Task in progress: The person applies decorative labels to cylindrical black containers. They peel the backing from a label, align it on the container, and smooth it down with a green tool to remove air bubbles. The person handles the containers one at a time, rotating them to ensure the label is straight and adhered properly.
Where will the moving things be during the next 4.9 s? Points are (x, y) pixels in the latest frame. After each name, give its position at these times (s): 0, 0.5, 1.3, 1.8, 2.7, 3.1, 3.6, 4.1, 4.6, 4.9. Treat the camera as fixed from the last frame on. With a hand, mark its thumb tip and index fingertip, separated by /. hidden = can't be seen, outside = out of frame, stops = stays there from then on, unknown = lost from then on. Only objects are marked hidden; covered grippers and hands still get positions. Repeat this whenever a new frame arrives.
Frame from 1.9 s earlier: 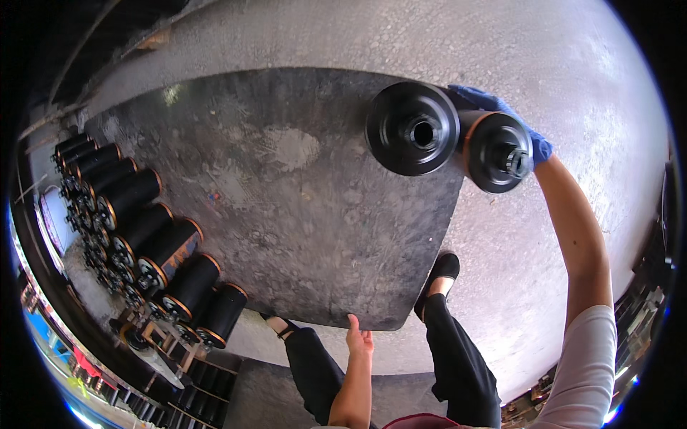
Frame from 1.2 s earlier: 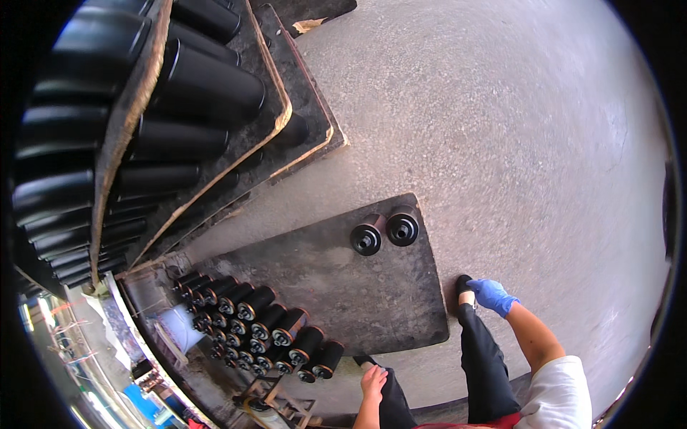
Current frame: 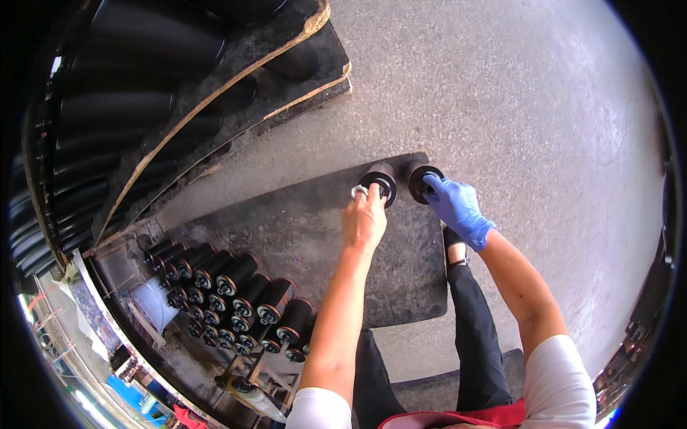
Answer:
black cylindrical container: (317, 336) (317, 336) (322, 336) (334, 326) (339, 195) stops
black cylindrical container: (275, 301) (275, 301) (275, 305) (277, 300) (302, 200) (299, 203) (294, 208) stops
black cylindrical container: (236, 276) (236, 276) (236, 276) (236, 276) (236, 276) (236, 276) (236, 276) (253, 258) (273, 214) (273, 213)
black cylindrical container: (251, 296) (251, 296) (251, 296) (251, 296) (251, 296) (251, 296) (250, 304) (246, 292) (244, 231) (247, 219)
small white cloth: (359, 192) (360, 192) (252, 324) (261, 312) (281, 208) (280, 213) (237, 318) (231, 301) (225, 243) (228, 231)
left hand: (383, 200)/(376, 186) (389, 197)/(376, 182) (269, 327)/(258, 313) (276, 318)/(271, 309) (304, 212)/(294, 204) (306, 214)/(292, 205) (255, 316)/(243, 305) (243, 299)/(237, 293) (240, 242)/(233, 235) (243, 228)/(236, 220)
right hand: (428, 196)/(427, 182) (426, 194)/(425, 174) (325, 355)/(319, 352) (338, 341)/(337, 336) (337, 206)/(336, 192) (340, 204)/(337, 188) (243, 293)/(232, 284) (248, 268)/(245, 259) (266, 223)/(267, 210) (270, 223)/(272, 212)

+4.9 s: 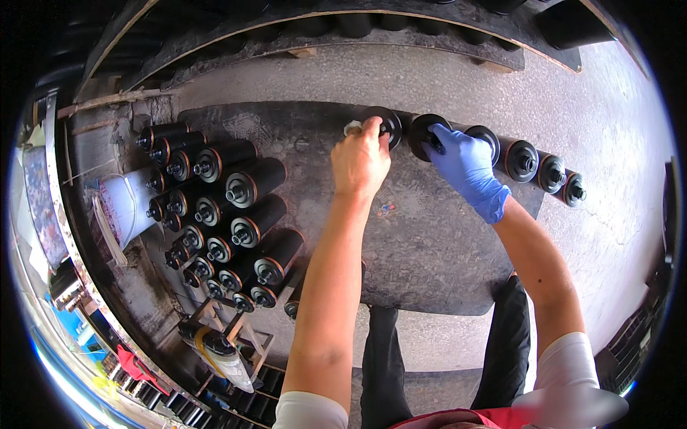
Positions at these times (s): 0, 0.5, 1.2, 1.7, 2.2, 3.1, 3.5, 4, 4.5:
black cylindrical container: hidden hidden (350, 288) (502, 268) (559, 230) stops
black cylindrical container: hidden hidden (332, 317) (429, 280) (539, 219) stops
black cylindrical container: (277, 258) (277, 258) (277, 258) (277, 258) (277, 258) (277, 258) (278, 265) (399, 262) (502, 219)
black cylindrical container: (265, 293) (265, 293) (265, 293) (265, 293) (265, 293) (265, 293) (305, 305) (341, 281) (457, 211)
small white cloth: (352, 129) (340, 151) (382, 246) (403, 297) (526, 216) (315, 305) (291, 314) (323, 291) (438, 204)
left hand: (384, 136)/(377, 120) (368, 162)/(353, 129) (336, 338)/(329, 328) (424, 304)/(422, 290) (534, 233)/(533, 223) (343, 303)/(336, 293) (308, 322)/(301, 306) (343, 301)/(339, 288) (455, 225)/(453, 208)
right hand: (427, 148)/(437, 136) (424, 145)/(437, 129) (356, 310)/(351, 307) (499, 287)/(502, 279) (555, 239)/(560, 230) (433, 299)/(427, 287) (278, 280)/(273, 274) (400, 279)/(404, 270) (503, 230)/(510, 219)

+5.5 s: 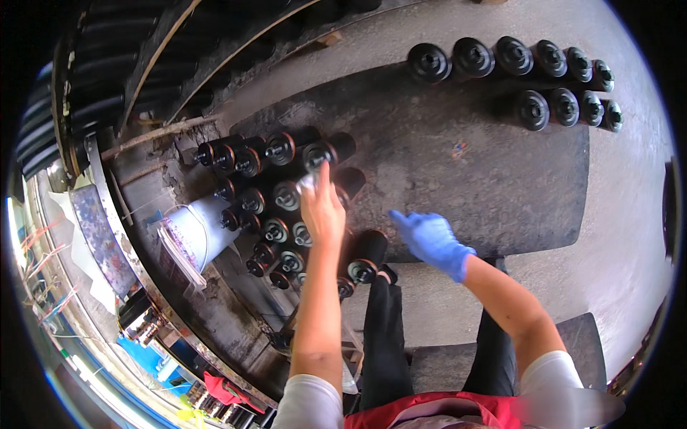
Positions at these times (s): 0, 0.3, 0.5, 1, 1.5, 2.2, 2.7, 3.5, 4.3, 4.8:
black cylindrical container: (346, 188) (343, 190) (360, 194) (476, 129) (490, 114) (483, 109) stops
black cylindrical container: (327, 152) (327, 153) (329, 155) (414, 129) (437, 114) (453, 110) stops
black cylindrical container: (291, 194) (291, 194) (291, 194) (291, 194) (291, 194) (291, 194) (316, 178) (378, 69) (374, 72) (374, 72)
black cylindrical container: (290, 145) (290, 145) (290, 145) (290, 145) (290, 145) (290, 145) (297, 142) (338, 82) (329, 82) (329, 82)
black cylindrical container: (251, 159) (251, 159) (251, 159) (251, 159) (251, 159) (251, 159) (251, 159) (251, 159) (250, 162) (276, 134)
black cylindrical container: (228, 156) (228, 156) (228, 156) (228, 156) (228, 156) (228, 156) (228, 156) (228, 156) (225, 154) (239, 141)
small white cloth: (306, 183) (295, 147) (305, 151) (390, 123) (416, 110) (257, 152) (272, 140) (313, 80) (207, 160) (225, 143)
left hand: (337, 185)/(332, 163) (319, 168)/(318, 149) (327, 169)/(326, 152) (415, 140)/(408, 124) (446, 121)/(433, 105) (285, 158)/(276, 137) (290, 150)/(288, 135) (341, 85)/(329, 75) (227, 162)/(220, 148) (240, 145)/(236, 137)
right hand: (411, 229)/(397, 213) (339, 213)/(332, 203) (363, 210)/(359, 202) (478, 139)/(477, 129) (485, 117)/(488, 107) (330, 209)/(322, 187) (319, 187)/(319, 175) (376, 72)/(382, 63) (260, 172)/(254, 157) (276, 139)/(279, 126)

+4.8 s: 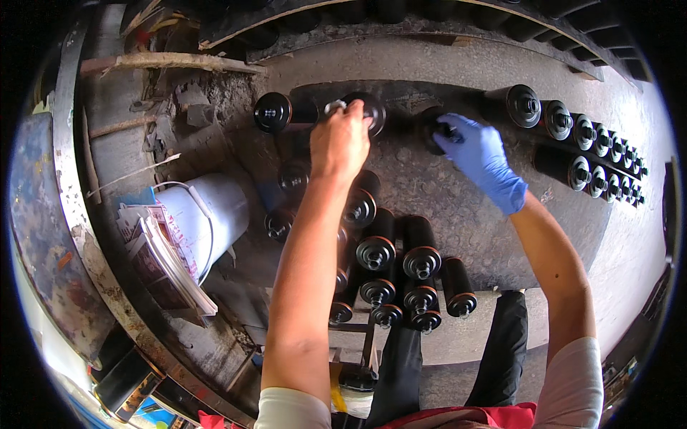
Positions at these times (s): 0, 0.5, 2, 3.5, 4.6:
black cylindrical container: (438, 130) (475, 99) stops
black cylindrical container: (363, 114) (420, 91) (430, 91) stops
black cylindrical container: (360, 202) hidden (379, 178) (377, 83) (375, 85)
black cylindrical container: (281, 113) (281, 113) (274, 110) (328, 83) (324, 85)
black cylindrical container: (297, 176) (297, 176) (297, 176) hidden (277, 98)
small white cloth: (335, 107) (396, 79) (245, 121) (303, 71) (248, 96)
left hand: (367, 122)/(359, 106) (427, 97)/(417, 82) (281, 126)/(265, 103) (319, 88)/(322, 68) (274, 100)/(270, 92)
right hand: (439, 136)/(442, 120) (476, 102)/(481, 89) (368, 192)/(369, 173) (367, 88)/(381, 71) (501, 275)/(499, 266)

